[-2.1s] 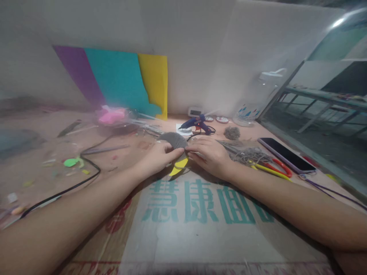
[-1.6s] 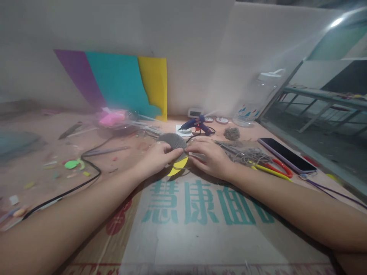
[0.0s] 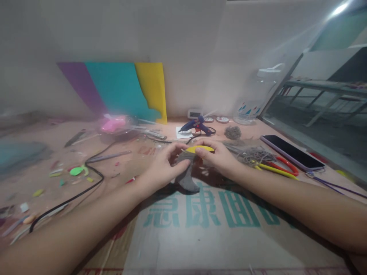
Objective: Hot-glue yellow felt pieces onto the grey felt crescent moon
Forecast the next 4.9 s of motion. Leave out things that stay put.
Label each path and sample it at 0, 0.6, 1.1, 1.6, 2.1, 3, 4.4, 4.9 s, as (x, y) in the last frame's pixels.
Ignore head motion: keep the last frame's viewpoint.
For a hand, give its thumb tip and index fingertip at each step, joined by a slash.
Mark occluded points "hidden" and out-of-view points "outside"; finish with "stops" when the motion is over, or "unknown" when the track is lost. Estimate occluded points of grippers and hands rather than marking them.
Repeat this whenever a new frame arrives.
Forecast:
grey and yellow crescent moon: (187, 170) (192, 169) (194, 168) (192, 158) (189, 159) (193, 171) (190, 168) (190, 168)
left hand: (190, 161)/(189, 151) (191, 162)/(186, 156) (192, 159)/(188, 153) (190, 152)/(196, 161) (187, 155)/(193, 160) (193, 158)/(187, 153) (187, 159)/(187, 166) (188, 157)/(190, 165)
right hand: (193, 148)/(195, 153) (194, 149)/(196, 158) (195, 146)/(197, 155) (195, 154)/(190, 155) (194, 156)/(189, 156) (193, 145)/(195, 153) (190, 152)/(191, 155) (192, 152)/(192, 156)

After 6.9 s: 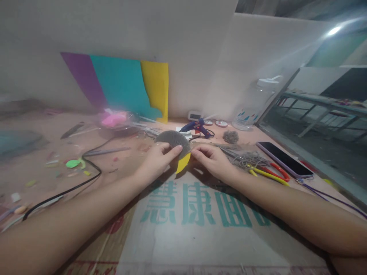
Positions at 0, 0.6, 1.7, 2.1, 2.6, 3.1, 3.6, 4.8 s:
grey and yellow crescent moon: (181, 144) (179, 143) (176, 139) (173, 141) (177, 143) (184, 148) (182, 147) (175, 146)
grey yarn strand: (192, 152) (192, 150) (196, 147) (192, 156) (183, 169) (188, 166) (192, 155) (182, 163)
left hand: (181, 147)/(170, 159) (180, 145)/(174, 155) (178, 140)/(173, 152) (179, 144)/(173, 154) (183, 152)/(176, 157) (186, 151)/(179, 162) (185, 151)/(175, 162) (182, 150)/(179, 160)
right hand: (190, 152)/(189, 159) (190, 152)/(186, 154) (198, 145)/(196, 155) (198, 152)/(198, 163) (185, 169)/(183, 164) (185, 168)/(184, 171) (191, 154)/(191, 158) (196, 154)/(180, 163)

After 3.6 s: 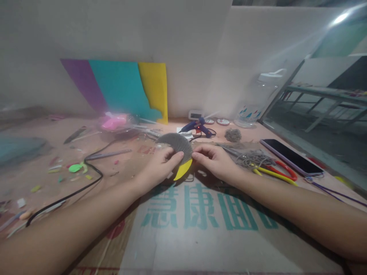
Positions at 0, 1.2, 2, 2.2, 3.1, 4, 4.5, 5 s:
grey and yellow crescent moon: (182, 148) (174, 147) (175, 147) (176, 148) (177, 150) (179, 147) stops
grey yarn strand: (193, 155) (183, 165) (186, 168) (186, 168) (190, 163) (201, 145) (200, 159) (194, 154)
left hand: (185, 152)/(175, 163) (181, 151)/(179, 161) (180, 152)/(181, 164) (181, 155)/(182, 166) (182, 157)/(183, 169) (182, 152)/(180, 166) (182, 148)/(171, 161) (184, 152)/(171, 166)
right hand: (191, 155)/(191, 159) (196, 155)/(180, 165) (189, 167)/(190, 176) (189, 166)/(188, 175) (194, 160)/(195, 171) (220, 130)/(217, 144) unknown

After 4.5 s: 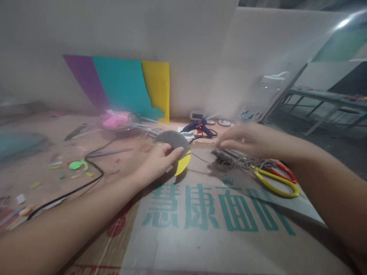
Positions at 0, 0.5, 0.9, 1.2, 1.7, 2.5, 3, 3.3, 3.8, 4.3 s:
grey and yellow crescent moon: (181, 145) (182, 147) (180, 144) (179, 142) (173, 139) (178, 142) stops
blue hot glue gun: (198, 126) (198, 126) (198, 126) (198, 126) (193, 120) (218, 141) (214, 153) stops
grey yarn strand: (202, 159) (196, 154) (199, 157) (199, 157) (199, 157) hidden hidden hidden hidden hidden
left hand: (184, 147)/(172, 160) (186, 152)/(173, 165) (182, 149)/(170, 159) (179, 148)/(169, 157) (174, 144)/(165, 153) (179, 149)/(170, 157) stops

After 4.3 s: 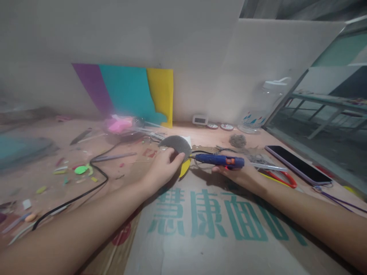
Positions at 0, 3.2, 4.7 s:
blue hot glue gun: (218, 160) (206, 130) (206, 130)
left hand: (183, 154)/(174, 163) (181, 149)/(176, 157) (189, 159)/(184, 164)
right hand: (213, 167)/(219, 166) (203, 143)/(202, 135) (195, 155)/(197, 159)

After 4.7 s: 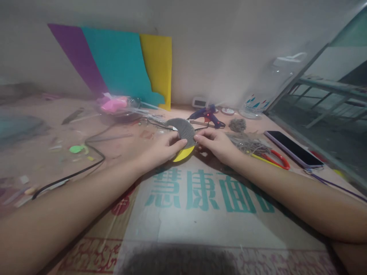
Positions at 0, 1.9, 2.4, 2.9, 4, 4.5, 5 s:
grey and yellow crescent moon: (186, 134) (190, 134) (188, 134) (185, 133) (183, 131) (184, 131) (191, 128)
left hand: (187, 141)/(181, 146) (182, 132)/(181, 135) (186, 135)/(182, 143) (183, 132)/(178, 141) (180, 129)/(175, 141) (181, 130)/(175, 142) (190, 147)/(187, 131)

